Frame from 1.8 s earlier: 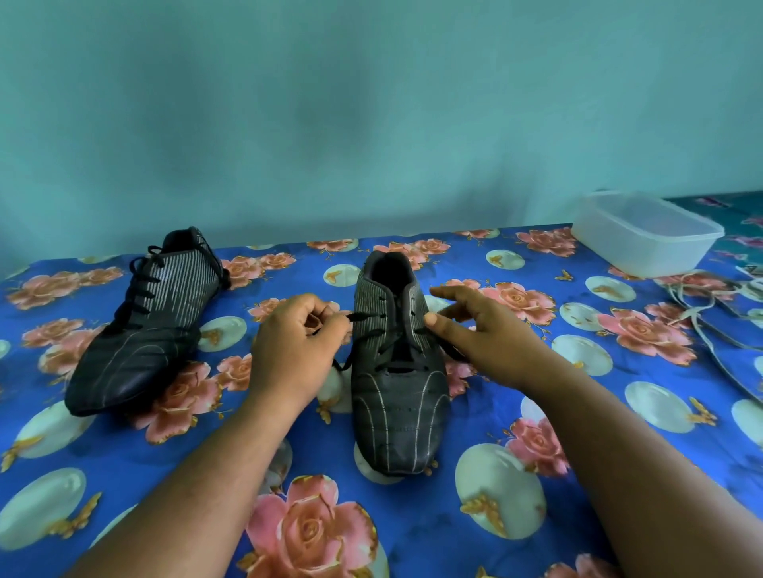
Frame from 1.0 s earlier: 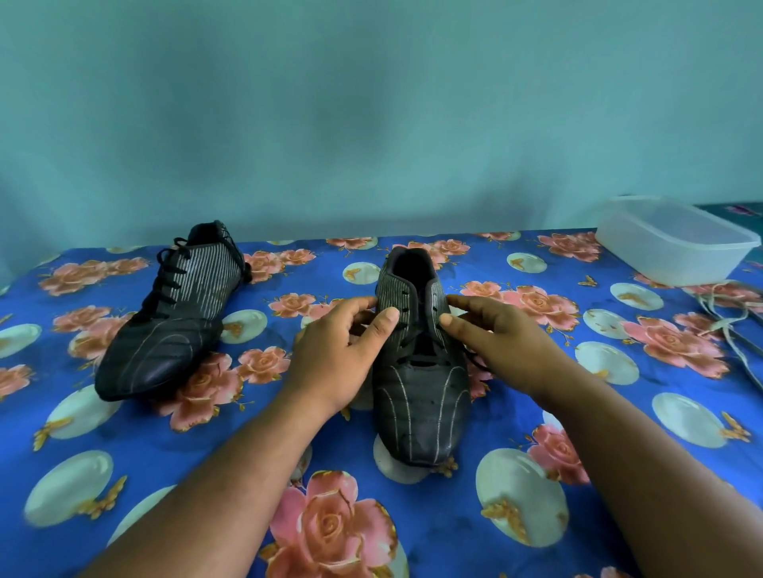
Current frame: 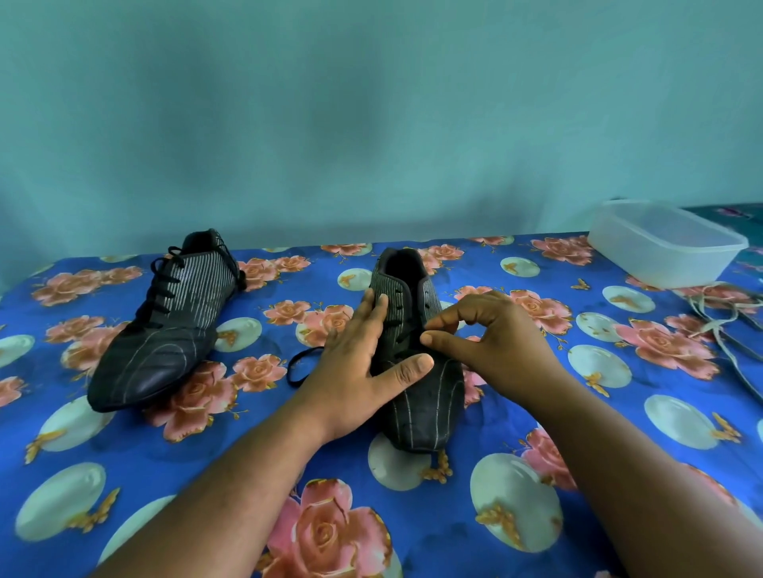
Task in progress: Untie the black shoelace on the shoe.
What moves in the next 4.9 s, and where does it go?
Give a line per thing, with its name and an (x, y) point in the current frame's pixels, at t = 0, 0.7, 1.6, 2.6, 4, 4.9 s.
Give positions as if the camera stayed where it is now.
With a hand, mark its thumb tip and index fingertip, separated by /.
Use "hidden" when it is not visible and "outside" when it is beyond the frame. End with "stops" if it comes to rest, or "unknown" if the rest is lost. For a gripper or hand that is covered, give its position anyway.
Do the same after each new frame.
black shoelace: (420, 336) (435, 333) (433, 332) (442, 331) (457, 333) (439, 331)
right hand: (421, 337)/(428, 331) (441, 326)/(440, 338) (436, 315)/(436, 333) (444, 310)/(449, 302) (495, 288)/(498, 305) (439, 325)/(440, 326)

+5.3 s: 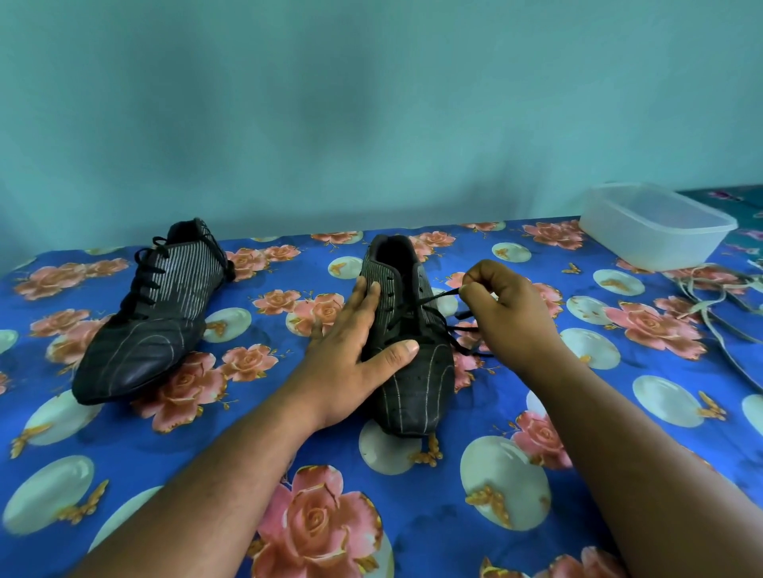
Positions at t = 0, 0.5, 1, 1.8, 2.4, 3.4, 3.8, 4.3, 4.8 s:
black shoelace: (446, 319) (456, 327) (410, 327) (393, 324) (390, 322) (390, 320) (371, 313) (374, 313) (390, 317)
left hand: (412, 344)/(379, 280) (408, 330)/(387, 288) (395, 313)/(394, 312) (368, 313)/(365, 331) (362, 313)/(359, 336) (383, 307)/(376, 314) (351, 284)/(346, 294) (348, 298)/(338, 316) (381, 311)/(371, 315)
right hand: (470, 287)/(468, 300) (472, 286)/(473, 278) (426, 307)/(438, 309) (416, 318)/(415, 280) (420, 339)/(418, 282) stops

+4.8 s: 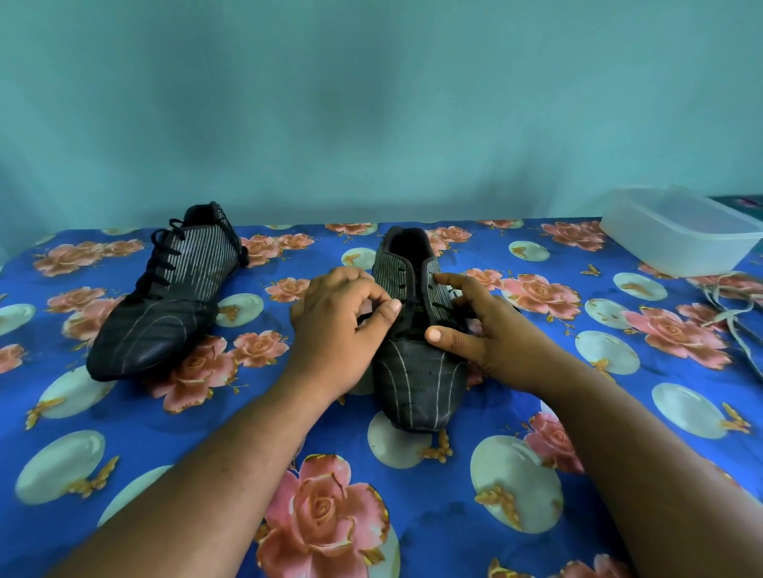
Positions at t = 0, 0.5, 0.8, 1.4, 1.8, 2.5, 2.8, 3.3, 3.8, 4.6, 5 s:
black shoelace: (404, 310) (391, 302) (400, 308) (406, 308) (377, 297) (358, 292) (415, 321) (411, 318) (413, 318) (445, 315) (449, 318)
left hand: (395, 303)/(385, 307) (379, 288)/(375, 289) (388, 299)/(379, 305) (397, 297)/(390, 301) (354, 285)/(347, 299) (338, 291)/(329, 292) (399, 306)/(384, 260) (419, 334)/(385, 264) stops
right hand: (434, 334)/(432, 273) (433, 331)/(433, 271) (432, 333)/(432, 272) (432, 334)/(432, 274) (433, 333)/(433, 273) (429, 331)/(435, 278) (423, 320)/(418, 311) (418, 318)/(403, 303) (409, 322)/(407, 321) (436, 290)/(436, 308) (437, 289)/(438, 304)

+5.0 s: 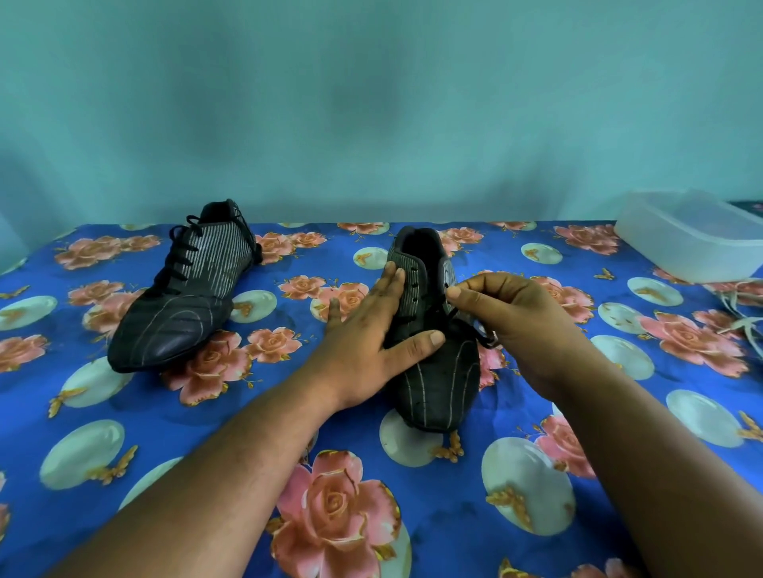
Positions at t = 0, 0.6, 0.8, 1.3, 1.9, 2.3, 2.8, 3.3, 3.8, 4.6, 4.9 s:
black shoelace: (463, 319) (447, 314) (466, 317) (445, 317) (457, 312) (477, 321) (459, 317) (465, 304) (481, 315) (454, 313) (454, 318)
left hand: (436, 334)/(403, 266) (435, 335)/(404, 266) (436, 336)/(404, 266) (435, 335)/(403, 267) (434, 335)/(402, 267) (434, 336)/(403, 267) (434, 335)/(402, 268) (436, 335)/(403, 268) (436, 334)/(404, 267) (439, 334)/(434, 335) (439, 337)/(438, 333)
right hand: (451, 290)/(453, 304) (446, 299)/(450, 311) (469, 288)/(471, 304) (445, 311)/(451, 314) (447, 309)/(447, 300) (502, 283)/(506, 288) (457, 299)/(462, 302) (450, 302)/(449, 286) (499, 282)/(503, 282) (465, 300)/(463, 305) (460, 329)/(457, 300)

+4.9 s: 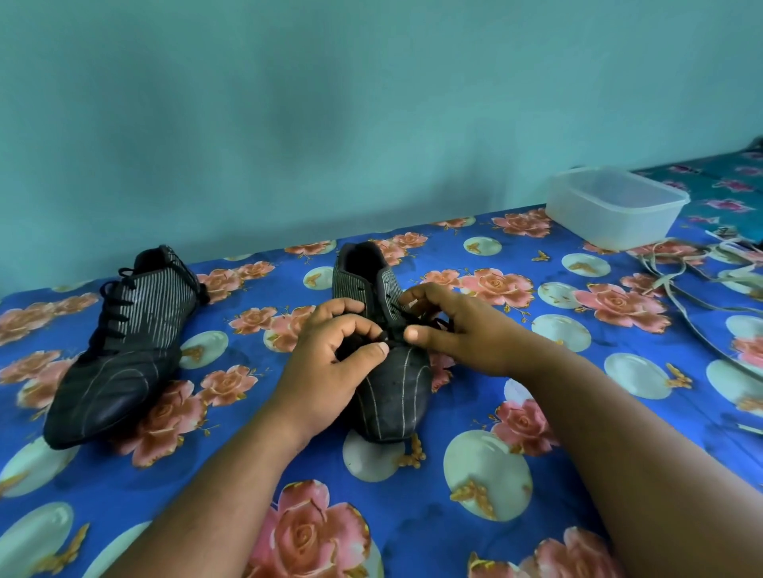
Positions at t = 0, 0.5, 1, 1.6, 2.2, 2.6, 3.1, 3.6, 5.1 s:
black shoelace: (401, 325) (392, 329) (379, 329) (370, 328) (360, 327) (379, 329) (352, 329) (365, 327) (358, 321)
left hand: (385, 348)/(384, 344) (381, 330)/(382, 330) (352, 313)/(352, 326) (329, 315)/(326, 343) (321, 308)/(321, 320) (369, 323)/(363, 326) (304, 306)/(306, 310) (331, 311)/(324, 329) (314, 308)/(310, 325)
right hand: (406, 336)/(402, 307) (409, 352)/(402, 302) stops

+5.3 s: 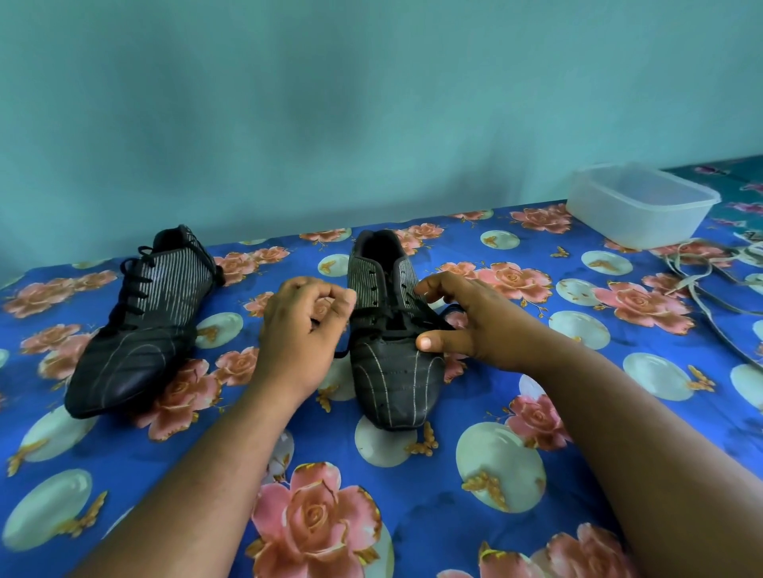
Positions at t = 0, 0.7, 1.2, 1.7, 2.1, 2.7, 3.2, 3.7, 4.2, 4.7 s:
black shoelace: (379, 316) (346, 312) (387, 331) (434, 307) (416, 309) (436, 309) (405, 311) (412, 303) (429, 305) (438, 304)
left hand: (349, 292)/(344, 302) (316, 296)/(312, 293) (399, 351)/(366, 272) (406, 360)/(368, 273) stops
right hand: (420, 339)/(418, 292) (414, 343)/(418, 290) (390, 337)/(392, 324) (450, 260)/(451, 274) (396, 317)/(391, 300) (456, 266)/(460, 272) (397, 311)/(401, 311) (394, 312)/(392, 288) (431, 274)/(437, 277) (454, 262)/(457, 268)

